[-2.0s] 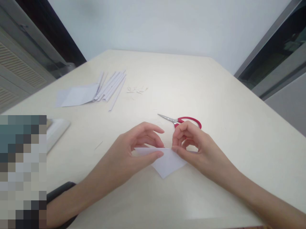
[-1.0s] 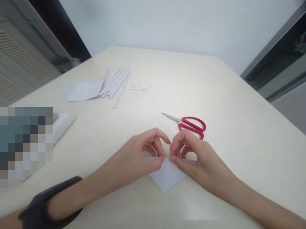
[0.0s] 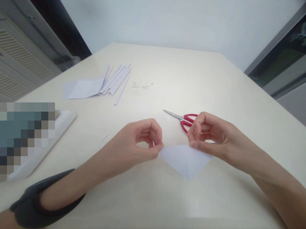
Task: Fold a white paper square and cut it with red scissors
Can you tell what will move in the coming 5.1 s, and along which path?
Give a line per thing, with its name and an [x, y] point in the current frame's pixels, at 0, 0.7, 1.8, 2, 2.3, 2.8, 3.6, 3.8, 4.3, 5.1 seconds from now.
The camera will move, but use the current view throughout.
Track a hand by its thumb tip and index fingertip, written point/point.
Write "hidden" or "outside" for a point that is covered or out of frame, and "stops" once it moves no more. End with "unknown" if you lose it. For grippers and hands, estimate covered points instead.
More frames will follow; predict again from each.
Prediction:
white paper square: [187, 158] [191, 147] [191, 160] [190, 161] [190, 164] [185, 161] [172, 159] [169, 155] [173, 158] [172, 146]
left hand: [161, 147]/[158, 144] [157, 137]/[159, 129] [169, 156]/[179, 141] [168, 158]/[176, 143] [169, 163]/[178, 144] [165, 148]/[174, 142] [169, 141]/[160, 142] [165, 139]/[161, 132] [173, 158]/[174, 138] [167, 145]/[171, 132]
right hand: [189, 142]/[201, 137] [196, 132]/[208, 130] [190, 143]/[199, 137] [190, 143]/[198, 138] [191, 145]/[198, 140] [189, 146]/[199, 141] [199, 122]/[185, 140] [186, 149]/[173, 141] [181, 148]/[170, 136] [182, 143]/[171, 132]

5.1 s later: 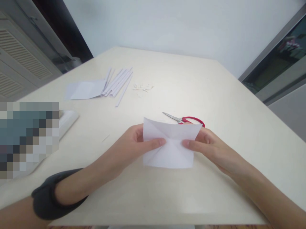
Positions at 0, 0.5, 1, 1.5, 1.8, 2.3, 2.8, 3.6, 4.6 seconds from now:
white paper square: [171, 144] [172, 142] [171, 146] [170, 143] [167, 142] [163, 139] [166, 142] [175, 121] [165, 102]
left hand: [166, 144]/[171, 132] [166, 145]/[170, 133] [167, 141]/[170, 133] [163, 138]/[169, 130] [163, 135]/[166, 127] [158, 126]/[166, 124] [159, 128]/[165, 127] [167, 127]/[174, 122] [157, 121]/[157, 118]
right hand: [180, 142]/[171, 132] [183, 138]/[173, 131] [184, 134]/[176, 133] [182, 134]/[175, 131] [181, 138]/[172, 130] [179, 148]/[167, 138] [182, 134]/[179, 150] [193, 120]/[193, 146] [191, 129]/[186, 124]

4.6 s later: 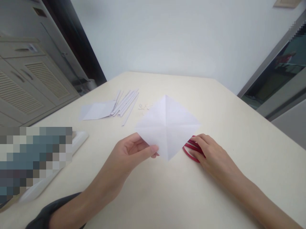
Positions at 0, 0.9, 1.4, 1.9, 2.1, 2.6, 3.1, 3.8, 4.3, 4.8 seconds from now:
white paper square: [166, 127] [158, 117] [157, 115] [156, 115] [155, 114] [157, 115] [158, 115] [152, 112] [145, 119] [155, 126]
red-handled scissors: [186, 146] [189, 146] [199, 149] [192, 163] [198, 150] [183, 155] [194, 147] [190, 164] [187, 177] [184, 180]
left hand: [159, 145]/[159, 142] [149, 140]/[152, 142] [150, 139]/[151, 144] [148, 138]/[149, 143] [148, 138]/[149, 141] [149, 140]/[149, 145] [150, 140]/[150, 145] [147, 136]/[148, 139] [143, 137]/[143, 145] [154, 151]/[153, 160]
right hand: [193, 150]/[188, 144] [192, 162]/[185, 155] [213, 146]/[189, 159] [188, 168]/[184, 190] [189, 165]/[185, 165] [186, 165]/[172, 151] [204, 154]/[177, 152] [195, 181]/[176, 180] [191, 192]/[171, 197] [192, 189]/[164, 201]

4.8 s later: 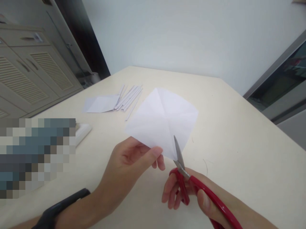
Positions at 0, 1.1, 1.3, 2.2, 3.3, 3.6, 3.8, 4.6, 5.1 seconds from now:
left hand: [160, 147]/[159, 157] [159, 148]/[159, 162] [159, 147]/[158, 160] [160, 147]/[160, 160] [160, 148]/[157, 173] [160, 148]/[157, 172] [160, 148]/[157, 171] [161, 151]/[157, 175] [161, 150]/[158, 172]

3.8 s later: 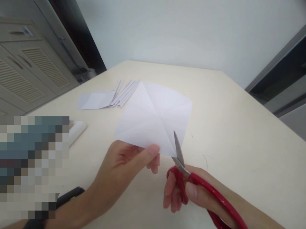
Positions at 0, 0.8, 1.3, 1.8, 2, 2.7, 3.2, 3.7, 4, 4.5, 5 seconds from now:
white paper square: [155, 118] [156, 120] [153, 118] [156, 118] [156, 119] [157, 120] [158, 119] [158, 122] stops
left hand: [156, 144]/[154, 169] [158, 147]/[154, 173] [157, 147]/[155, 170] [158, 149]/[156, 171] [158, 148]/[156, 170] [159, 151]/[157, 171] [160, 151]/[159, 170] [160, 152]/[159, 170] [161, 152]/[160, 169] [162, 153]/[160, 172] [163, 154]/[161, 171]
right hand: [185, 187]/[167, 199] [177, 188]/[180, 206] [182, 183]/[187, 204] [196, 183]/[191, 202] [197, 183]/[193, 204] [196, 194]/[189, 208] unknown

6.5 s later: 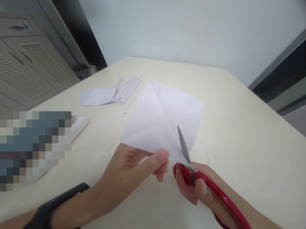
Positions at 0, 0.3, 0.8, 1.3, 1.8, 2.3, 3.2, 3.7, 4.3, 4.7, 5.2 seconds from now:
white paper square: [164, 121] [164, 121] [167, 120] [167, 123] [169, 124] [169, 125] [170, 127] [172, 130] stops
left hand: [172, 142]/[169, 162] [169, 150]/[163, 174] [171, 153]/[164, 177] [169, 153]/[164, 175] [174, 155]/[165, 180] [171, 156]/[164, 180] [175, 158]/[163, 184] [176, 161]/[165, 188] [175, 163]/[162, 187] stops
right hand: [203, 185]/[192, 197] [202, 187]/[190, 198] [202, 187]/[190, 197] [193, 182]/[193, 199] [192, 183]/[187, 198] [196, 182]/[186, 199] [195, 183]/[182, 198] [193, 183]/[180, 197] [191, 185]/[188, 202] [188, 190]/[189, 201] [192, 181]/[194, 203]

